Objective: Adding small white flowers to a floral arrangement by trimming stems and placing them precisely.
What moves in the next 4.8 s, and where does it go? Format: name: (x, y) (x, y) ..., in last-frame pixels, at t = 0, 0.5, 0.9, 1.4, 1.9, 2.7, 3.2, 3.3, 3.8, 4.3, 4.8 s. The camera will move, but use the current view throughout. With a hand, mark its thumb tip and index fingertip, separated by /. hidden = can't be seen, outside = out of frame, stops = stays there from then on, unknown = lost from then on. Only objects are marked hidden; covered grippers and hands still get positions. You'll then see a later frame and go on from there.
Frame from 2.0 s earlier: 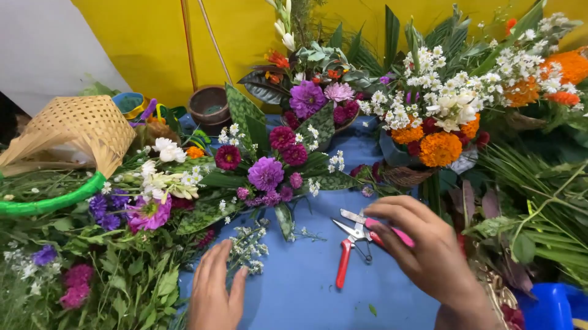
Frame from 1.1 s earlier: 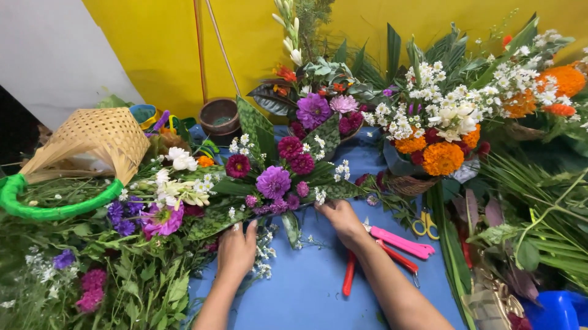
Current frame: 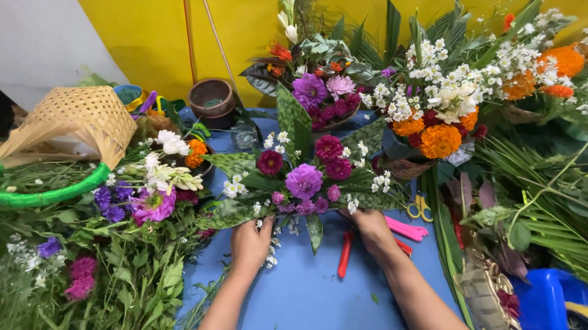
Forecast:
purple and magenta flower arrangement: (303, 172) (299, 170) (299, 162) (290, 157) (297, 171) stops
small white flower sprig: (294, 226) (294, 226) (294, 226) (294, 226) (294, 226) (294, 226) (294, 226) (294, 226) (294, 226) (327, 245) (352, 212)
long branching stem of white flowers: (267, 256) (267, 256) (267, 256) (267, 256) (267, 256) (237, 285) (301, 267) (299, 265) (293, 265) (280, 268) (280, 268)
left hand: (270, 218)/(266, 236) (270, 215)/(262, 234) (265, 211)/(260, 222) (261, 200)/(257, 215) (266, 214)/(262, 227) (303, 257)/(293, 233) (306, 271)/(302, 242) (296, 263)/(292, 236) (286, 266)/(285, 240) (257, 238)/(263, 227) (277, 243)/(282, 236)
right hand: (345, 208)/(344, 209) (339, 208)/(342, 219) (340, 198)/(339, 203) (332, 192)/(335, 195) (341, 207)/(348, 218) (348, 236)/(347, 226) (337, 231)/(333, 220) (337, 226)/(332, 215) (343, 224)/(324, 212) (338, 256)/(330, 236) (354, 223)/(350, 219)

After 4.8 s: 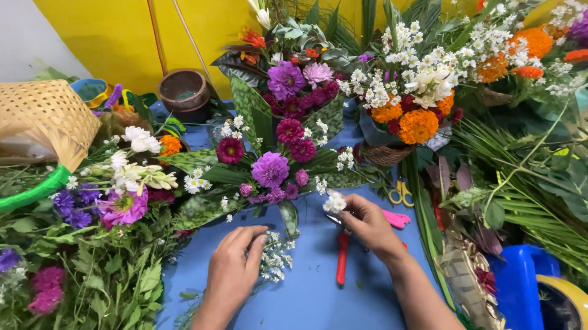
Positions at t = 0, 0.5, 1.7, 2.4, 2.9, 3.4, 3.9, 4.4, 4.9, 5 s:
red-handled pruning shears: (345, 242) (345, 242) (345, 242) (345, 242) (352, 242) (352, 226) (333, 247) (330, 242) stops
small white flower sprig: (334, 204) (339, 214) (340, 217) (291, 217) (286, 221) (281, 219) (274, 217) (284, 221) stops
left hand: (261, 238)/(266, 231) (312, 247)/(319, 242) (310, 258)/(308, 237) (298, 233)/(297, 237) (299, 233)/(297, 231) (296, 233)/(297, 230) (288, 228)/(288, 222) (294, 232)/(295, 229) stops
right hand: (338, 213)/(335, 209) (330, 224)/(325, 221) (331, 231)/(329, 227) (364, 224)/(374, 220) (342, 265)/(351, 223) (359, 247)/(357, 219) (334, 256)/(328, 242) (329, 256)/(328, 242) stops

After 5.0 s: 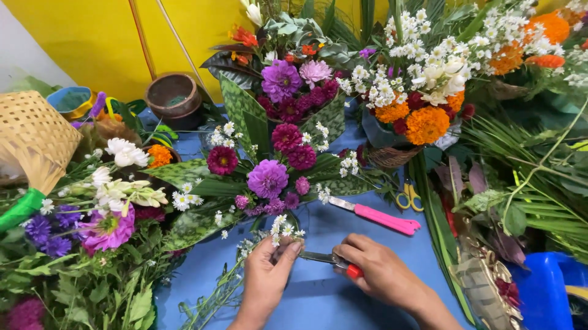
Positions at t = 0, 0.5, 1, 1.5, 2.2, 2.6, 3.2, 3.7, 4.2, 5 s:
red-handled pruning shears: (341, 263) (346, 258) (354, 226) (363, 239) (362, 230) stops
small white flower sprig: (284, 230) (279, 231) (276, 237) (279, 235) (261, 220) (258, 207) (275, 192) (298, 192) (297, 188) (305, 193)
left hand: (297, 247)/(296, 244) (291, 243)/(291, 233) (289, 244)/(285, 233) (292, 245)/(290, 235) (272, 231)/(270, 224) (268, 218)/(267, 210) (289, 205)/(292, 207) (297, 211)/(296, 211) (295, 212)/(297, 214) (295, 217)/(298, 224)
right hand: (336, 268)/(335, 257) (346, 260)/(344, 254) (331, 241)/(352, 213) (338, 239)/(351, 231) (309, 219)/(307, 203) (303, 217)/(301, 197) (310, 196)/(310, 194) (302, 205)/(307, 209) (301, 200)/(300, 194) (304, 205)/(321, 208)

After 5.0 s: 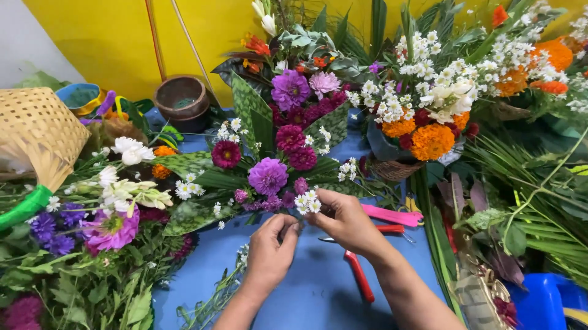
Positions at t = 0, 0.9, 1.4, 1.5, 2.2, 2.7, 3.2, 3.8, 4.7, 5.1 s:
small white flower sprig: (307, 204) (315, 193) (299, 188) (297, 188) (288, 190) (286, 191) (286, 191) (293, 189) (290, 191) (319, 186)
left hand: (296, 227)/(298, 233) (279, 218)/(279, 208) (282, 220)/(284, 205) (282, 220)/(284, 204) (285, 221)/(284, 201) (287, 224)/(288, 208) (286, 223)/(287, 207) (284, 222)/(282, 203) (286, 223)/(286, 209) (280, 218)/(283, 206)
right hand: (306, 215)/(322, 219) (317, 196)/(316, 187) (305, 190)/(304, 183) (305, 190)/(304, 184) (298, 192)/(297, 185) (300, 190)/(296, 186) (300, 193)/(294, 185) (304, 192)/(299, 183) (304, 192)/(298, 186) (320, 193)/(314, 187)

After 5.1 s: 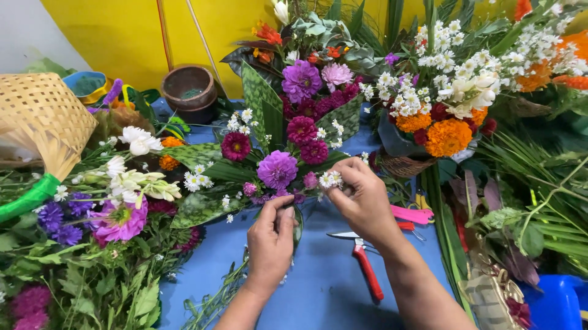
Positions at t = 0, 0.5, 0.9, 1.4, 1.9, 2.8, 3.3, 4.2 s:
red-handled pruning shears: (366, 248) (366, 248) (366, 248) (368, 249) (363, 249) (356, 256) (357, 256) (364, 239)
small white flower sprig: (330, 181) (322, 196) (317, 209) (276, 197) (269, 196) (304, 214) (304, 215) (269, 207)
left hand: (289, 212)/(292, 201) (303, 217)/(303, 225) (310, 222)/(311, 223) (290, 211)/(295, 204) (286, 208)/(284, 205) (313, 227)/(314, 230) (317, 229)/(317, 227) (281, 229)/(283, 230)
right hand: (332, 187)/(325, 182) (324, 202)/(321, 202) (318, 215)/(319, 210) (351, 276)/(368, 225) (360, 264)/(362, 233) (353, 263)/(351, 246) (356, 261)/(355, 253) (347, 258)/(360, 224)

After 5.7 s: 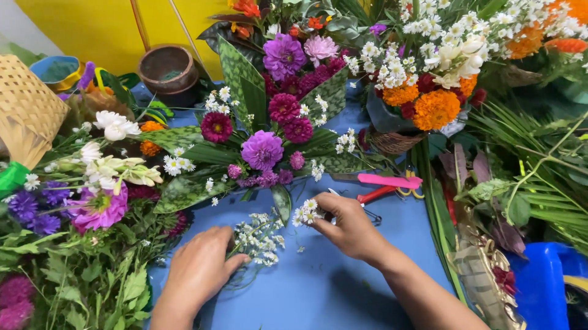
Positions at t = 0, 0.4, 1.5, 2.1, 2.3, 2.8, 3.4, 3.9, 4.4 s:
small white flower sprig: (307, 214) (310, 212) (310, 214) (305, 212) (313, 215) (316, 216) (316, 222) (304, 222) (320, 219)
long branching stem of white flowers: (253, 246) (256, 250) (263, 231) (263, 231) (258, 237) (262, 252) (258, 205) (270, 203) (286, 207)
left hand: (247, 259)/(223, 252) (244, 261)/(231, 257) (260, 234)/(247, 224) (259, 235)/(250, 219) (243, 254)/(240, 226) (233, 263)/(256, 242) (253, 214)/(245, 187) (264, 214)/(254, 181) (279, 231)/(274, 202)
right hand: (311, 220)/(311, 220) (320, 219)/(318, 218) (326, 214)/(325, 213) (314, 216)/(322, 213) (327, 216)/(332, 217) (331, 216)/(334, 214) (314, 220)/(318, 221) (288, 228)/(289, 224) (304, 222)/(305, 222)

